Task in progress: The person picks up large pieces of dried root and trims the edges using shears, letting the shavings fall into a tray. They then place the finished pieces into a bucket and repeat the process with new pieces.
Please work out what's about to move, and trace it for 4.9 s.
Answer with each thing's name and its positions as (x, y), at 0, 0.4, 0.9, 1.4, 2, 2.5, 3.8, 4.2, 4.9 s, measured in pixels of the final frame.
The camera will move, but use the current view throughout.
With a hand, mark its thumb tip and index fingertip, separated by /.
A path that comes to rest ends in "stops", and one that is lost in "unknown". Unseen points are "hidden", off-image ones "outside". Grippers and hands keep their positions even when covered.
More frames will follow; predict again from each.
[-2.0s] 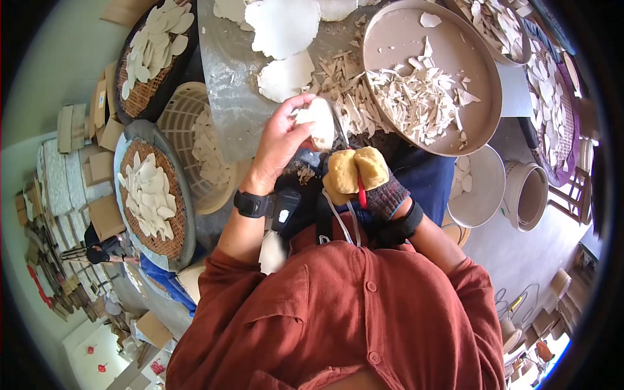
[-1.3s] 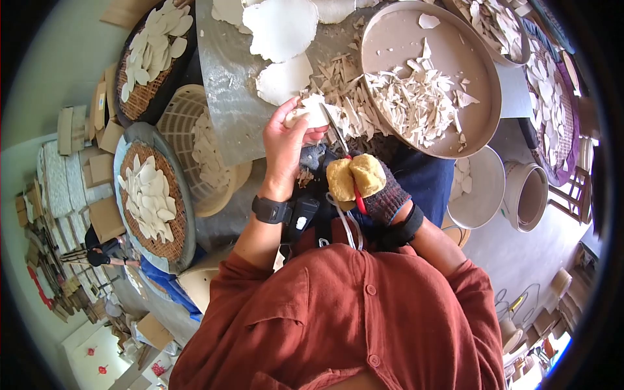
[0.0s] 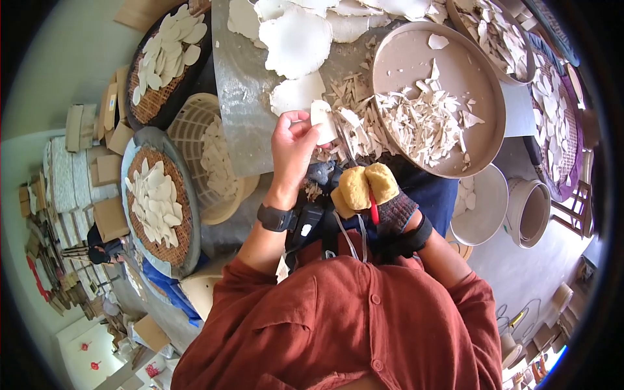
shears with red, yellow-padded handles: (359, 166) (352, 159) (326, 214) (336, 222) (363, 168) (364, 167) (364, 168) (343, 179) (367, 173)
medium white dried root slice: (296, 94) (296, 94) (296, 94) (296, 94) (296, 94) (296, 94) (296, 94) (296, 94) (286, 119)
small dried root scrap: hidden hidden hidden (343, 92) (343, 122) (342, 126) (337, 131) hidden hidden
left hand: (318, 126)/(311, 110) (315, 122)/(313, 115) (243, 118)/(240, 106) (341, 95)/(331, 94) (340, 128)/(334, 116) (341, 130)/(340, 118) (336, 129)/(335, 126) (194, 142)/(188, 133) (267, 114)/(266, 107)
right hand: (351, 189)/(344, 184) (340, 196)/(334, 180) (333, 228)/(327, 213) (346, 224)/(341, 214) (353, 192)/(350, 182) (354, 201)/(352, 185) (371, 183)/(355, 183) (346, 202)/(338, 193) (376, 188)/(362, 182)

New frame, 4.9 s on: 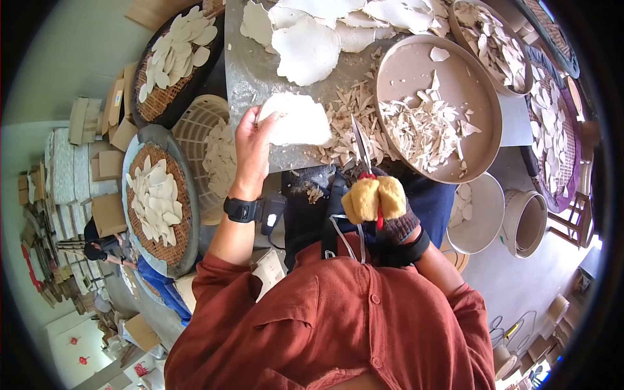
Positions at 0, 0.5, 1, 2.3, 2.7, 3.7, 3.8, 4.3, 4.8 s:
shears with red, yellow-padded handles: (369, 175) (370, 173) (365, 174) (390, 166) (390, 167) (380, 168) (378, 169) (370, 168) (367, 165)
medium white dried root slice: (294, 120) (333, 130) (327, 125) (363, 130) (361, 135) (346, 129) (342, 130) (326, 127) (328, 128)
left hand: (277, 114)/(277, 108) (326, 133)/(312, 107) (325, 131)/(300, 107) (366, 135)/(345, 96) (366, 143)/(348, 100) (337, 143)/(320, 123) (338, 142)/(323, 122) (330, 135)/(294, 113) (330, 136)/(300, 106)
right hand: (377, 189)/(364, 183) (367, 187)/(354, 184) (359, 192)/(351, 188) (377, 189)/(374, 182) (386, 182)/(377, 178) (369, 186)/(363, 178) (368, 189)/(362, 182) (356, 202)/(356, 182) (360, 185)/(357, 180)

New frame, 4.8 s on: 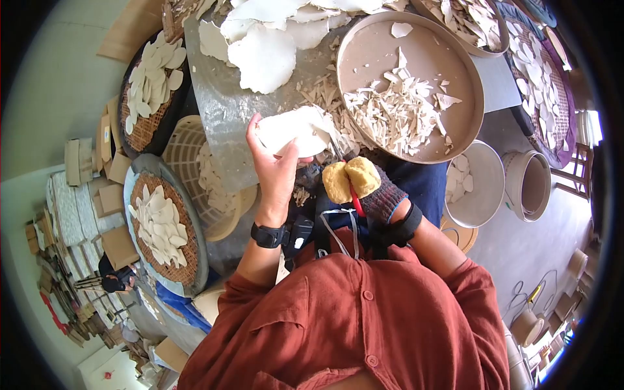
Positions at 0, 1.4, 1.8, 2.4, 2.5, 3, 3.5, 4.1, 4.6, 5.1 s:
shears with red, yellow-padded handles: (342, 161) (347, 157) (339, 166) (341, 169) (341, 169) (344, 169) (347, 161) (339, 175) (326, 179) (327, 196)
medium white dried root slice: (293, 133) (299, 141) (290, 129) (299, 138) (297, 137) (308, 148) (305, 152) (268, 140) (218, 176) hidden
left hand: (296, 141)/(261, 117) (296, 145)/(267, 113) (294, 135)/(267, 112) (303, 143)/(282, 117) (302, 142)/(280, 116) (310, 157)/(296, 124) (303, 161)/(287, 127) (259, 139)/(245, 127) (208, 182)/(201, 170) (250, 87)/(244, 83)
right hand: (338, 182)/(335, 177) (337, 177)/(334, 172) (336, 186)/(328, 182) (333, 194)/(329, 190) (334, 195)/(329, 190) (339, 189)/(333, 185) (344, 182)/(337, 173) (347, 187)/(333, 193) (341, 190)/(329, 198) (333, 226)/(330, 204)

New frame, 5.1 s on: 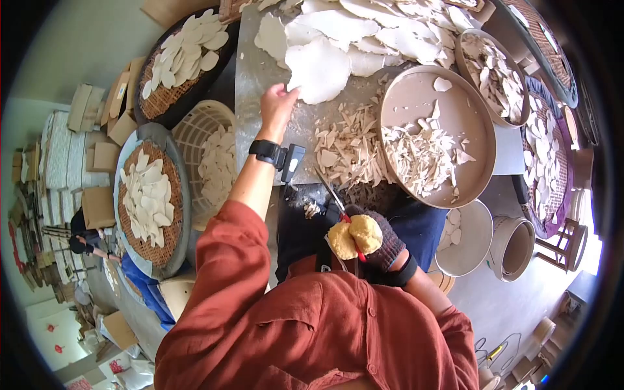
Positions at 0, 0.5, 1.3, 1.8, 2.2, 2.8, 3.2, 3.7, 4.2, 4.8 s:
shears with red, yellow-padded handles: (344, 214) (367, 206) (364, 201) (362, 196) (358, 199) (334, 212) (351, 208) (374, 188) (372, 189) (368, 196)
large white dried root slice: (318, 70) (306, 113) (306, 121) (306, 121) (306, 121) (306, 121) (305, 124) (335, 147) (339, 149) (334, 151)
small dried root fragment: hidden hidden (332, 152) (346, 158) (345, 162) hidden hidden hidden hidden hidden
left hand: (297, 93)/(292, 87) (274, 121)/(280, 108) (324, 153)/(325, 145) (344, 163)/(340, 151) (342, 162)/(341, 156) (267, 137)/(247, 115) (291, 131)/(267, 100) (303, 160)/(295, 140) (315, 162)/(293, 132) (314, 160)/(297, 125)
right hand: (344, 243)/(345, 222) (367, 230)/(362, 217) (362, 220)/(355, 212) (354, 225)/(347, 208) (344, 232)/(342, 214) (333, 233)/(331, 217) (348, 233)/(347, 213) (373, 199)/(362, 197) (359, 216)/(357, 199) (355, 218)/(353, 208)

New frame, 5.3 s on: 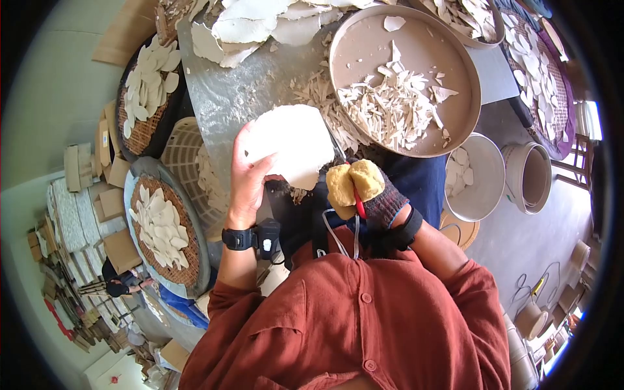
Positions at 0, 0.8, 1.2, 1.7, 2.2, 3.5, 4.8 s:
shears with red, yellow-padded handles: (347, 163) (350, 164) (364, 162) (356, 162) (357, 152) (359, 147) (372, 149)
large white dried root slice: (290, 144) (285, 129) (309, 129) (293, 128) (308, 136) (301, 122) (316, 122)
left hand: (277, 155)/(255, 124) (277, 140)/(252, 116) (293, 135)/(270, 107) (276, 136)/(251, 106) (289, 153)/(268, 117) (296, 148)/(259, 125) (311, 146)/(285, 117)
right hand: (341, 189)/(336, 176) (349, 179)/(344, 176) (356, 183)/(350, 180) (357, 176)/(346, 174) (363, 167)/(351, 161) (354, 169)/(346, 165) (361, 172)/(355, 165)

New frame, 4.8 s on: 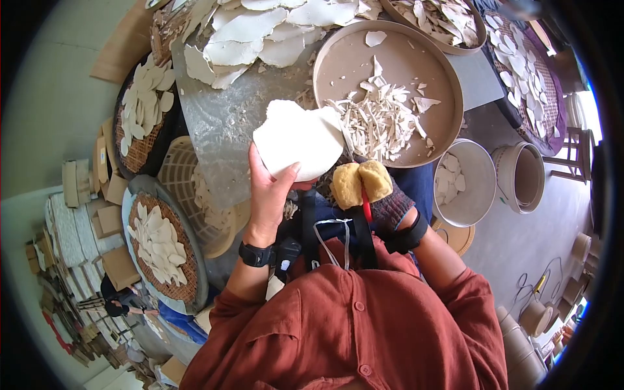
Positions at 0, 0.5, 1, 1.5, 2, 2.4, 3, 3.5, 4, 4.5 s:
shears with red, yellow-padded handles: (355, 163) (357, 167) (355, 174) (356, 176) (355, 183) (361, 173) (363, 180) (353, 182) (355, 170) (347, 173)
large white dried root slice: (298, 140) (300, 144) (291, 137) (291, 130) (286, 142) (286, 138) (297, 143) (271, 136) (271, 145) (269, 199)
left hand: (296, 162)/(271, 136) (296, 166)/(275, 133) (280, 157)/(256, 128) (278, 149)/(267, 123) (272, 149)/(275, 146) (274, 158)/(269, 142) (280, 147)/(270, 124) (263, 153)/(268, 149) (251, 158)/(245, 138) (243, 198)/(245, 167)
right hand: (346, 185)/(340, 179) (350, 182)/(342, 180) (362, 188)/(348, 188) (360, 199)/(352, 196) (367, 200)/(352, 195) (372, 181)/(355, 183) (364, 199)/(360, 191) (364, 196)/(350, 196) (363, 201)/(350, 190) (343, 215)/(330, 186)

